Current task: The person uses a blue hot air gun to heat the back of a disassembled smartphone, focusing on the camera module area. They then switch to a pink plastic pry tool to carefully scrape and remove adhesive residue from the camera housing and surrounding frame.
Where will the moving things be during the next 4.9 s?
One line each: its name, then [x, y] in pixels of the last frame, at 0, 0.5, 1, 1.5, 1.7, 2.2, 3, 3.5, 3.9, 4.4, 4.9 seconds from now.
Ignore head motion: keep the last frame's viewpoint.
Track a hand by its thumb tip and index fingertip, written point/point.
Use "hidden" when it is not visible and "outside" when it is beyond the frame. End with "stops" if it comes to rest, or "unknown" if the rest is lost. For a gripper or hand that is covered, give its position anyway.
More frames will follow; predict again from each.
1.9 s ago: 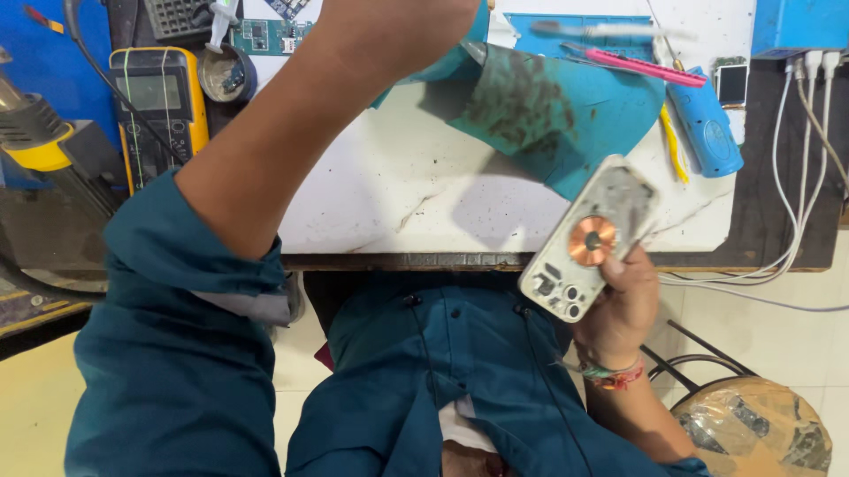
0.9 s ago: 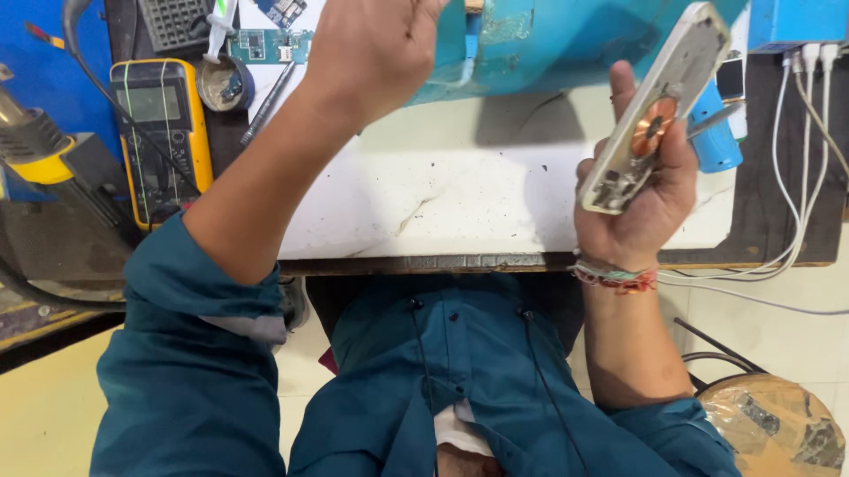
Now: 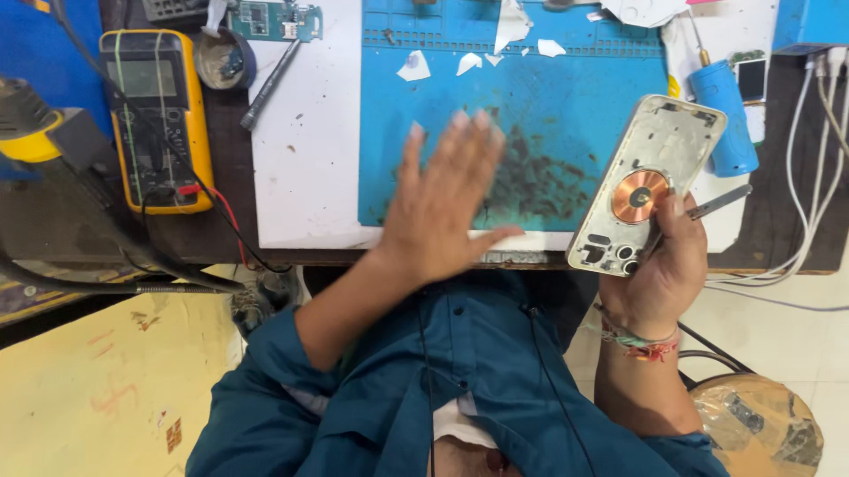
disassembled white smartphone: [646, 186] [584, 153] [478, 152] [487, 130] [485, 130] [485, 129] [488, 130] [492, 133] [499, 148] [493, 146] [451, 158]
metal tweezers: [710, 207] [644, 156] [600, 174] [561, 191] [564, 202] [535, 219] [530, 222] [570, 195] [584, 202] [570, 208] [576, 215]
left hand: [517, 241]/[498, 150] [512, 269]/[500, 179] [461, 230]/[428, 171] [481, 209]/[456, 132] [468, 206]/[458, 139] [464, 210]/[465, 148] [467, 207]/[467, 145] [469, 211]/[467, 146] [474, 241]/[506, 168] [495, 232]/[525, 140] [500, 217]/[476, 134]
right hand: [680, 205]/[655, 174] [613, 166]/[594, 151] [539, 173]/[518, 170] [540, 185]/[546, 166] [530, 191]/[535, 172] [506, 205]/[503, 191] [507, 208]/[496, 198] [540, 189]/[549, 170] [562, 187]/[573, 171] [552, 188]/[563, 175] [545, 194]/[552, 182]

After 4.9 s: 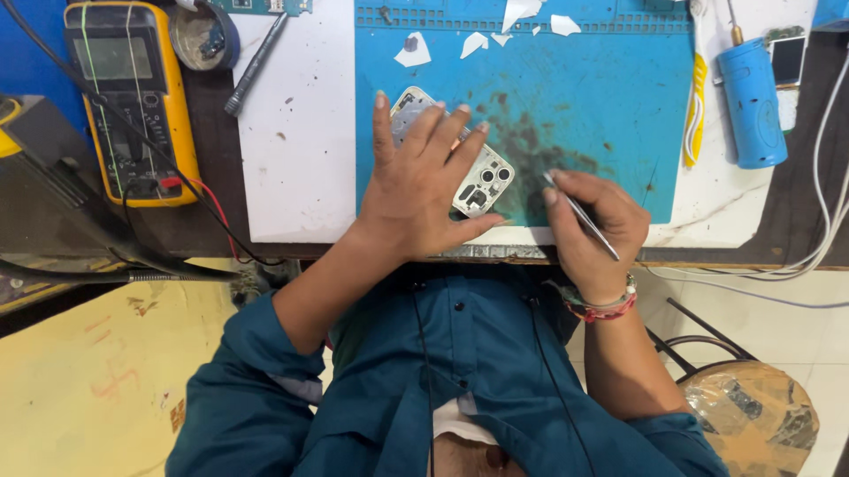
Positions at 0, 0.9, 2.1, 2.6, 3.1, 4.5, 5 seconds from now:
disassembled white smartphone: [448, 152] [446, 151] [439, 168] [441, 172] [439, 176] [432, 171] [426, 172]
metal tweezers: [581, 216] [564, 226] [577, 200] [592, 196] [583, 110] stops
pink-handled blade tool: hidden hidden hidden hidden hidden [646, 209] [598, 211]
left hand: [500, 217]/[476, 127] [493, 216]/[485, 141] [512, 220]/[466, 134] [494, 218]/[465, 138] [494, 221]/[466, 140] [476, 220]/[474, 204] [491, 221]/[486, 141]
right hand: [549, 192]/[556, 179] [529, 202]/[528, 193] [551, 187]/[566, 166] [576, 169]/[590, 135] [751, 3]/outside [569, 201]/[572, 187] [542, 182]/[547, 171]

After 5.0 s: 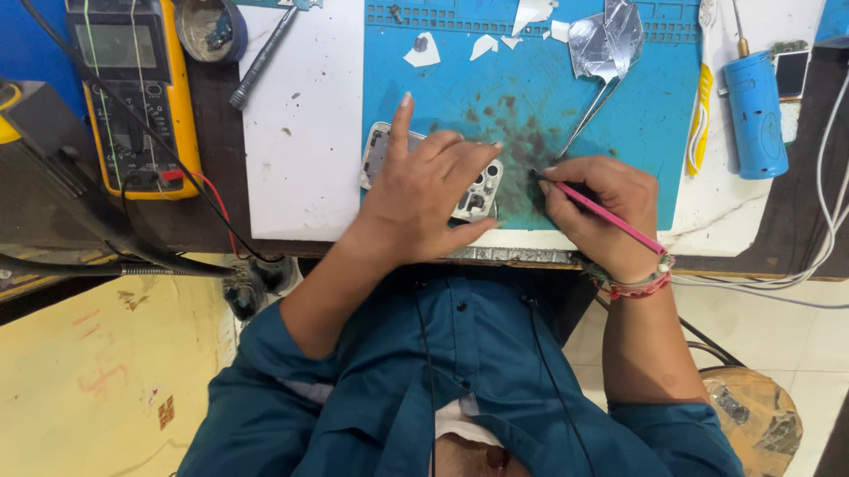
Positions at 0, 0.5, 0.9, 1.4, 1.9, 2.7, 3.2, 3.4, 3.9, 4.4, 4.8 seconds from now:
pink-handled blade tool: [604, 215] [586, 207] [581, 215] [585, 214] [575, 222] [571, 223] [572, 228] [574, 226] [578, 219] stops
right hand: [548, 185]/[553, 174] [515, 185]/[519, 175] stops

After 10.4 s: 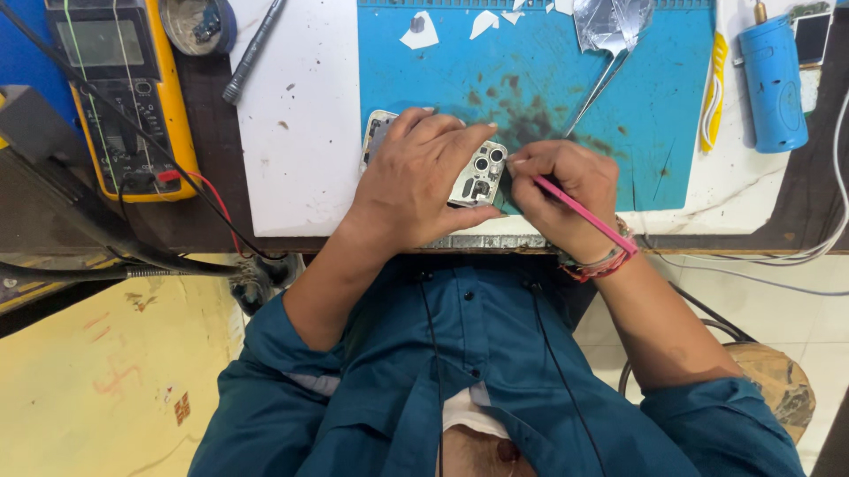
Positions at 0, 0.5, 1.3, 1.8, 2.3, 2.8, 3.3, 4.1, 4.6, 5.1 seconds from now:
pink-handled blade tool: [582, 212] [585, 211] [608, 153] [612, 128] stops
right hand: [520, 172]/[525, 169] [518, 172]/[528, 171] [518, 158]/[527, 158] [516, 156]/[528, 156] [515, 153]/[529, 153] [516, 155]/[527, 154] [515, 153]/[527, 152] [516, 155]/[526, 154] [516, 158]/[527, 156] [515, 162]/[526, 162]

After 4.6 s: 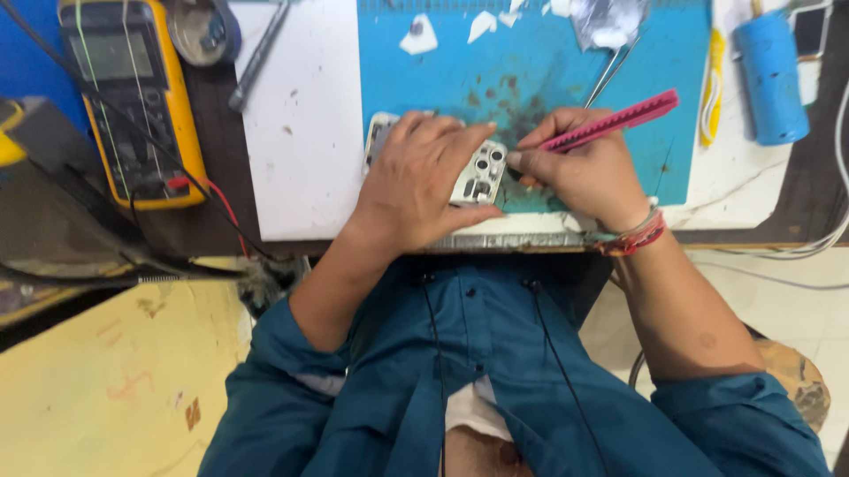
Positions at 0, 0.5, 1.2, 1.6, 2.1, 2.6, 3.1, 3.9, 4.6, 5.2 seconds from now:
pink-handled blade tool: [605, 125] [606, 123] [616, 141] [608, 163] [604, 174] [600, 180] [598, 188] [588, 189] [573, 209] [602, 168]
right hand: [515, 152]/[526, 150] [514, 157]/[525, 156] [531, 139]/[536, 128] [523, 160]/[526, 152] [526, 163]/[526, 156] [525, 158]/[527, 152] [527, 157]/[528, 152] [524, 155]/[527, 149] [519, 156]/[521, 151] [523, 145]/[526, 140]

